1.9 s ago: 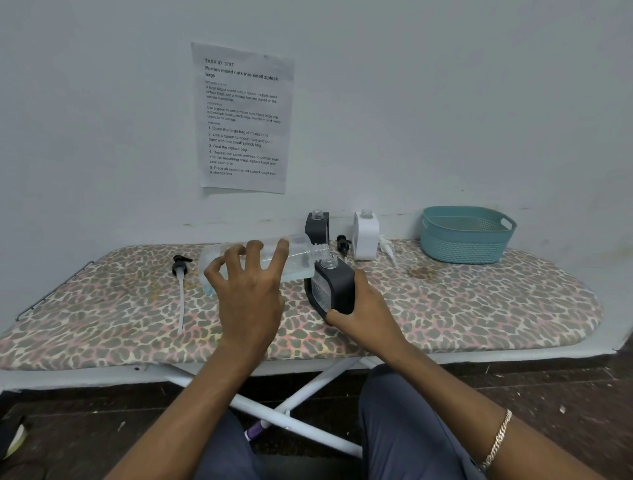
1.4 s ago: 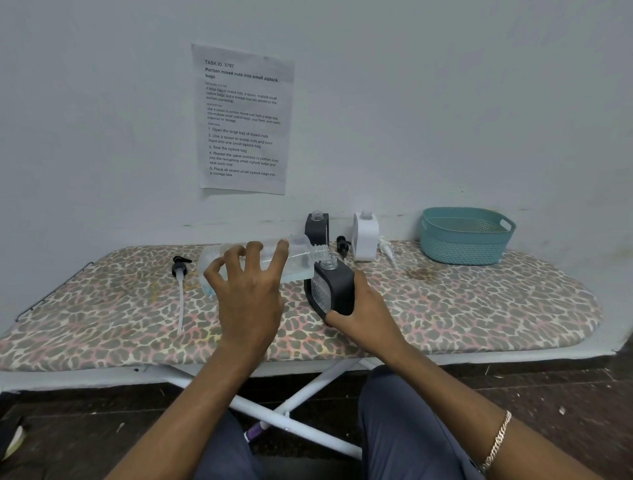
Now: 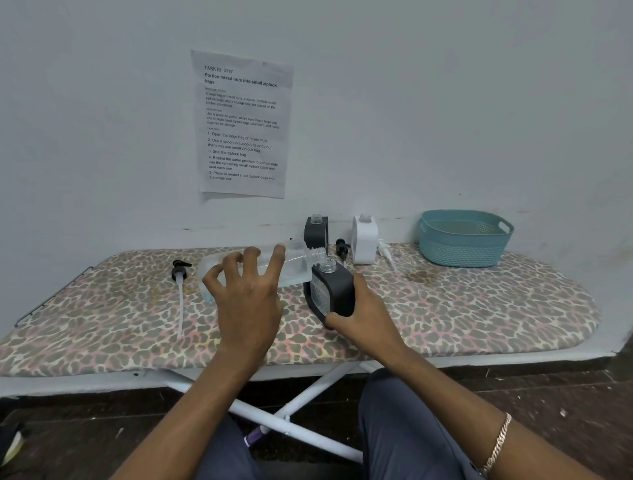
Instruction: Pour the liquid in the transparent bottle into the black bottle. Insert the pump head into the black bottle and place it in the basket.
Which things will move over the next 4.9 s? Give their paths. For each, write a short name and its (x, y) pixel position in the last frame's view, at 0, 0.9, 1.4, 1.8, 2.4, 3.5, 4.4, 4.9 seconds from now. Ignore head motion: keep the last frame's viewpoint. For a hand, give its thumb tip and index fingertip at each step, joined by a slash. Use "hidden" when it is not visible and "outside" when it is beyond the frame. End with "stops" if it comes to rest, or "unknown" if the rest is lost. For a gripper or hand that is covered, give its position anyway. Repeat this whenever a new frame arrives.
transparent plastic bottle: (259, 267) (249, 256) (234, 267) stops
black square dispenser bottle: (330, 294) (320, 292) (317, 291) (317, 290) (315, 292) (307, 293) stops
black pump head: hidden (297, 250) (297, 250) (297, 250) (297, 250) (297, 250) (273, 233) (298, 169)
left hand: (253, 298)/(270, 250) (260, 275)/(234, 249) (250, 275)/(220, 262) (257, 277)/(211, 252) (311, 318)/(295, 270) (316, 319)/(301, 280) stops
right hand: (327, 317)/(340, 285) (316, 313)/(329, 276) (307, 314)/(330, 283) (302, 317)/(325, 289) (334, 287)/(330, 310) (278, 236)/(288, 230) (271, 235)/(274, 226) (299, 171)/(307, 163)

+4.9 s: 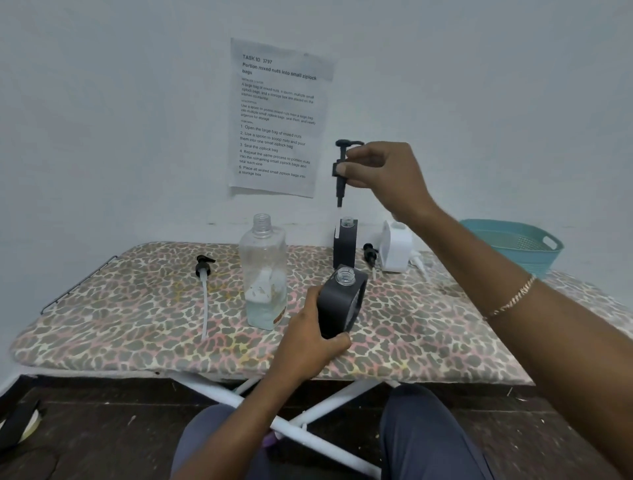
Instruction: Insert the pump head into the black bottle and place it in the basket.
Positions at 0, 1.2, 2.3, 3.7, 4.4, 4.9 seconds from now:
black pump head: (341, 170) (347, 261) stops
right hand: (341, 171)/(349, 163) (349, 271)/(352, 253) (340, 280)/(352, 267) (342, 281)/(338, 264) (337, 279)/(349, 268) (341, 278)/(339, 266)

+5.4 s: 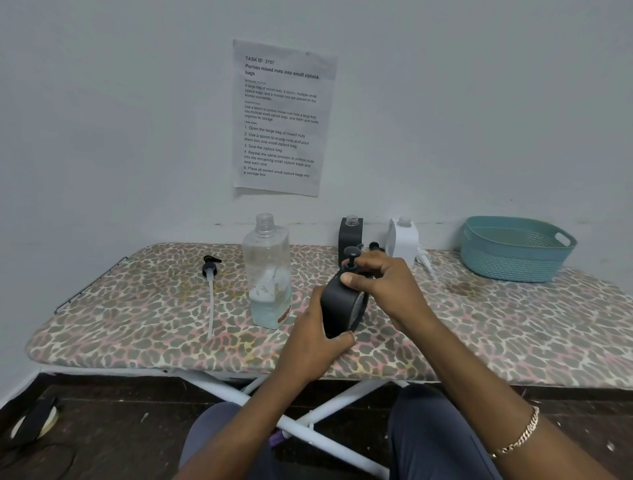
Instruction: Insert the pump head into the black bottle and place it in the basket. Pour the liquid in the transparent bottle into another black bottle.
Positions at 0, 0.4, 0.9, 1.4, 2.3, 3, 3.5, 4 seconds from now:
black square dispenser bottle: (344, 303) (344, 303) (354, 301) (438, 248) (536, 230) (534, 241) stops
black pump head: (351, 261) (351, 267) (366, 275) (454, 210) (549, 204) (546, 221) stops
left hand: (354, 331)/(337, 288) (351, 331)/(337, 290) (340, 322)/(329, 292) (416, 250)/(408, 231) (516, 225)/(524, 221) (522, 240)/(525, 244) (526, 231)/(522, 217) (470, 240)/(456, 213)
right hand: (342, 276)/(344, 262) (342, 293)/(342, 259) (370, 301)/(367, 267) (457, 232)/(463, 221) (536, 215)/(562, 229) (531, 232)/(556, 240) (532, 231)/(555, 235) (498, 234)/(520, 219)

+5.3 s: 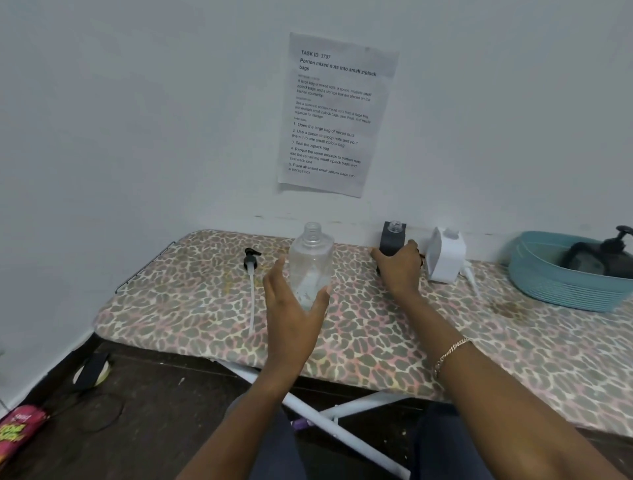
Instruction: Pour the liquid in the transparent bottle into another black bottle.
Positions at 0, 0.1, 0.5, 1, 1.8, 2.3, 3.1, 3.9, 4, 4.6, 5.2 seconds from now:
transparent plastic bottle: (310, 272) (310, 272) (319, 270) (351, 283) (347, 274) stops
black square dispenser bottle: (392, 245) (393, 245) (404, 252) (434, 314) (424, 325) stops
left hand: (327, 287)/(283, 257) (327, 288)/(290, 259) (332, 289)/(307, 265) (349, 319)/(344, 276) (341, 309)/(364, 265) (337, 308)/(360, 264) (333, 305)/(362, 263) stops
right hand: (370, 248)/(400, 247) (374, 251)/(395, 251) (395, 262)/(410, 255) (428, 333)/(447, 311) (419, 341)/(439, 312) (421, 341)/(443, 312) (420, 342)/(441, 316) (421, 342)/(441, 319) stops

